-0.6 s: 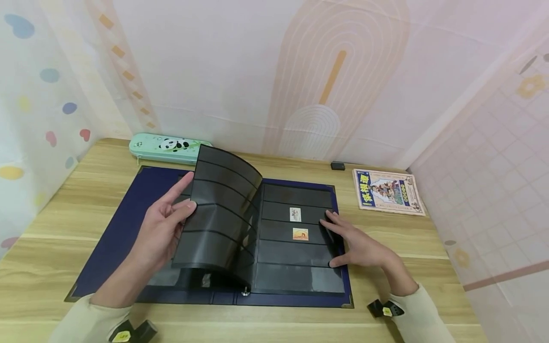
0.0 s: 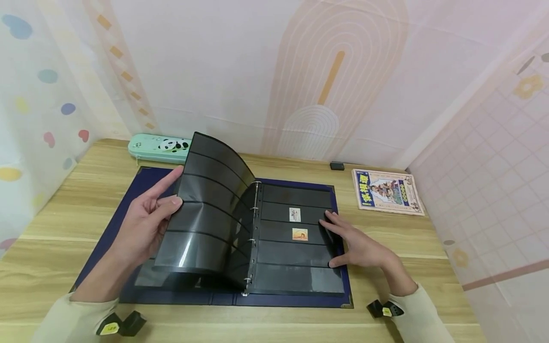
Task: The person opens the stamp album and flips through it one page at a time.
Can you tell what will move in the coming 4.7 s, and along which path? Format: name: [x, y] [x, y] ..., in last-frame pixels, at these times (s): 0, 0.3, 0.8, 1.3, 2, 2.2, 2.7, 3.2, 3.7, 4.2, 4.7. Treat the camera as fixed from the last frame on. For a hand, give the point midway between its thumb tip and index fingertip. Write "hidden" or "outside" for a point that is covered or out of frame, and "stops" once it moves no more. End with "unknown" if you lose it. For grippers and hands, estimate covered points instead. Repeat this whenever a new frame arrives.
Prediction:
black stamp album page: [210, 212] [203, 223] [191, 226] [195, 230] [205, 232] [206, 233] [202, 235] stops
left hand: [172, 183] [160, 185] [147, 194] [147, 202] [155, 210] [158, 214] [164, 225] unknown

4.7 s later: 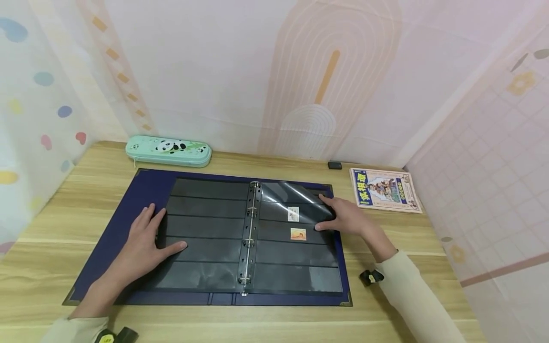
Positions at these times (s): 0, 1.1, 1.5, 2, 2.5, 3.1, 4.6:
black album page with white and orange stamps: [296, 237] [296, 237] [292, 235] [277, 237] [262, 235] [250, 234] [215, 220]
left hand: [162, 225] [163, 222] [186, 217] [231, 229] [238, 221] [213, 215] [174, 191]
right hand: [303, 208] [318, 232] [309, 231] [285, 234] [273, 231] [302, 218] [306, 241]

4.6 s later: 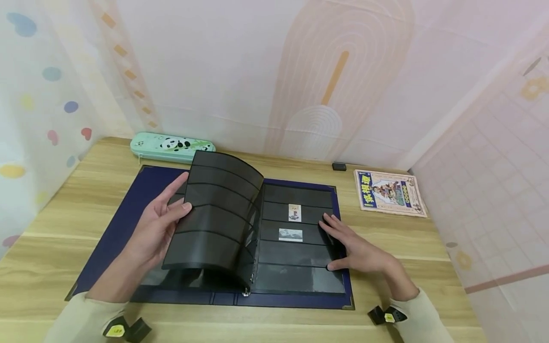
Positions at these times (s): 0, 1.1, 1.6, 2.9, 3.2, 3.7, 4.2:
black album page with white and orange stamps: [219, 219] [201, 228] stops
left hand: [178, 188] [147, 201] [152, 204] [166, 221] [166, 222] unknown

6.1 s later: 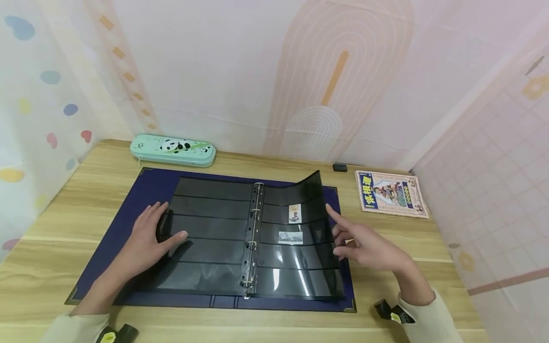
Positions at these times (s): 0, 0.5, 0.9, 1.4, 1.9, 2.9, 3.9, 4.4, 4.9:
black album page with white and grey stamps: [298, 239] [289, 239] [279, 236] [270, 233] [258, 228] [223, 222] [209, 217] [198, 225] [195, 232]
left hand: [166, 218] [203, 219] [237, 226] [240, 221] [223, 216] [181, 204] [165, 193] [148, 202] [146, 212]
right hand: [316, 227] [293, 234] [283, 225] [281, 220] [296, 218] [311, 245] [311, 250] stops

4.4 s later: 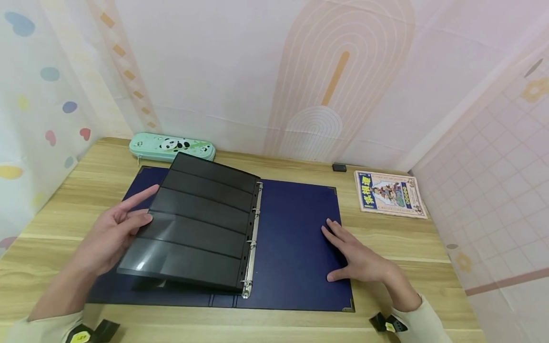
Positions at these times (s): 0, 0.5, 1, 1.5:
black album page with white and grey stamps: [197, 224] [194, 230] [199, 234] [202, 236]
left hand: [147, 201] [145, 211] [148, 217] [155, 223]

